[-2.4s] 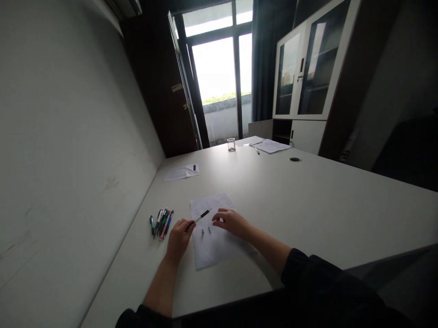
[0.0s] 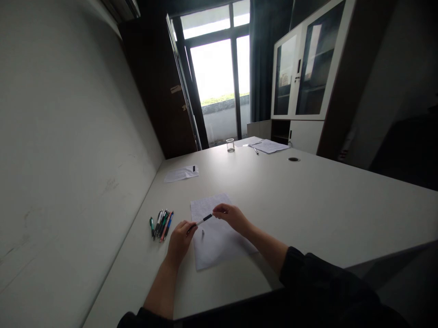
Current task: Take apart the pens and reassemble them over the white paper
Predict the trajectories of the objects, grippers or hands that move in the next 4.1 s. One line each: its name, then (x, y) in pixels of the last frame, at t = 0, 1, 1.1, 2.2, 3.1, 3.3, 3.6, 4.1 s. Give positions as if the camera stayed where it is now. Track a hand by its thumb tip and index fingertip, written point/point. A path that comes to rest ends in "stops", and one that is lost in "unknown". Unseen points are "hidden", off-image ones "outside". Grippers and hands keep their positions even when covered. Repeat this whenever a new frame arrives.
silver pen tip cone: (203, 233) (203, 233) (203, 233) (214, 210) (213, 216) stops

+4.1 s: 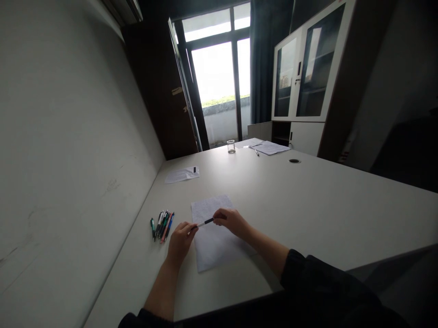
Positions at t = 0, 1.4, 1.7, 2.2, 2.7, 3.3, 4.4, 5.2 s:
black and white click pen: (201, 224) (201, 223) (202, 224) (202, 224) (202, 225) (202, 224) (198, 226) (224, 213)
left hand: (197, 229)/(200, 226) (197, 229)/(199, 226) (197, 230)/(200, 226) (198, 229)/(200, 226) (198, 229)/(200, 226) (198, 229)/(200, 226) (193, 222)/(185, 213) (197, 225)/(198, 219)
right hand: (215, 221)/(215, 220) (215, 220)/(213, 217) (215, 219)/(217, 223) (216, 220)/(214, 219) (215, 219)/(216, 223) (217, 218)/(217, 221) (211, 239)/(211, 237) (224, 209)/(225, 191)

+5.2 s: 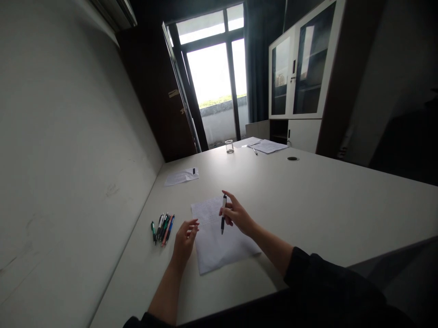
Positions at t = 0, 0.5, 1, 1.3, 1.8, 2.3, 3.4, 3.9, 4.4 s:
black and white click pen: (223, 214) (233, 207) (238, 200) (247, 199) (250, 199) (249, 191) (242, 204) stops
left hand: (196, 227)/(198, 221) (198, 228)/(202, 226) (199, 231)/(204, 229) (200, 231)/(205, 230) (218, 229)/(225, 226) (239, 230)/(247, 222) stops
right hand: (223, 210)/(224, 192) (232, 196)/(232, 190) (238, 192)/(239, 184) (247, 188)/(248, 184) (248, 191)/(255, 192) (252, 188)/(245, 188) (235, 207)/(240, 213) stops

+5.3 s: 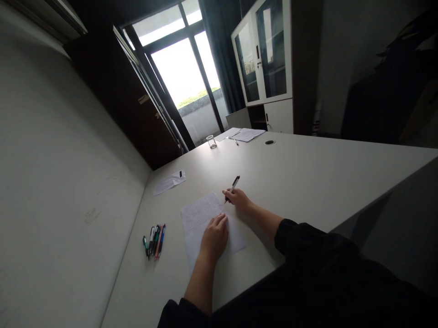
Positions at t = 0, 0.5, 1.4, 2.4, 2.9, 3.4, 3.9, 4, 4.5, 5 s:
black and white click pen: (232, 190) (232, 191) (230, 194) (232, 195) (233, 196) (233, 197) (234, 199) (236, 200) (237, 202) (239, 202)
left hand: (224, 227)/(230, 218) (224, 227)/(230, 221) (224, 231)/(231, 225) (224, 230)/(231, 225) (225, 230)/(231, 225) (224, 230)/(231, 225) (224, 231)/(231, 225) (223, 230)/(230, 224) (180, 228)/(184, 223) (143, 250)/(145, 248)
right hand: (224, 192)/(227, 200) (224, 194)/(232, 179) (228, 198)/(227, 182) (229, 196)/(228, 183) (229, 197)/(227, 187) (229, 198)/(226, 188) (232, 198)/(227, 188) (233, 199)/(229, 189) (233, 199)/(230, 191) (231, 193)/(231, 188)

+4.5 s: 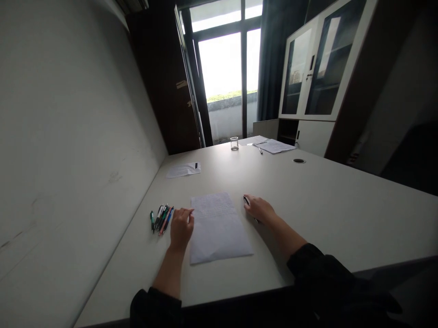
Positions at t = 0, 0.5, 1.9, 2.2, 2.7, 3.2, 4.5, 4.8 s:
green click pen: (152, 221) (151, 221) hidden (180, 211) (212, 209) (202, 212) stops
left hand: (190, 215)/(195, 211) (150, 223)/(152, 221) unknown
right hand: (247, 205)/(245, 196) (247, 198)/(248, 193) (243, 197)/(240, 195) (224, 213)/(220, 210) (217, 206)/(214, 207) (211, 215)/(211, 216) (213, 220)/(213, 225) (213, 221)/(213, 224)

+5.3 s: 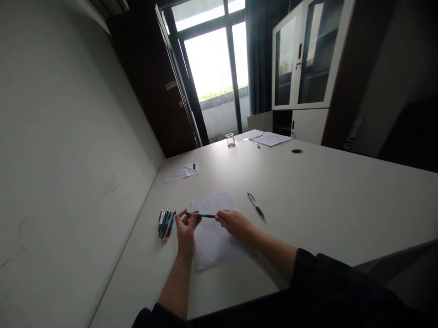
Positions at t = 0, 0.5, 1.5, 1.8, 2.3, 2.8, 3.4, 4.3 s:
green click pen: (202, 216) (205, 215) (205, 221) (206, 225) (206, 225) (204, 229) stops
left hand: (195, 214)/(187, 211) (199, 217)/(198, 215) (204, 223)/(204, 223) (206, 226)/(208, 223) (207, 227)/(211, 222) (211, 230)/(214, 224) stops
right hand: (217, 218)/(218, 223) (220, 210)/(223, 220) (221, 218)/(219, 219) (220, 222)/(217, 221) (218, 219)/(218, 223) (216, 226)/(216, 225) stops

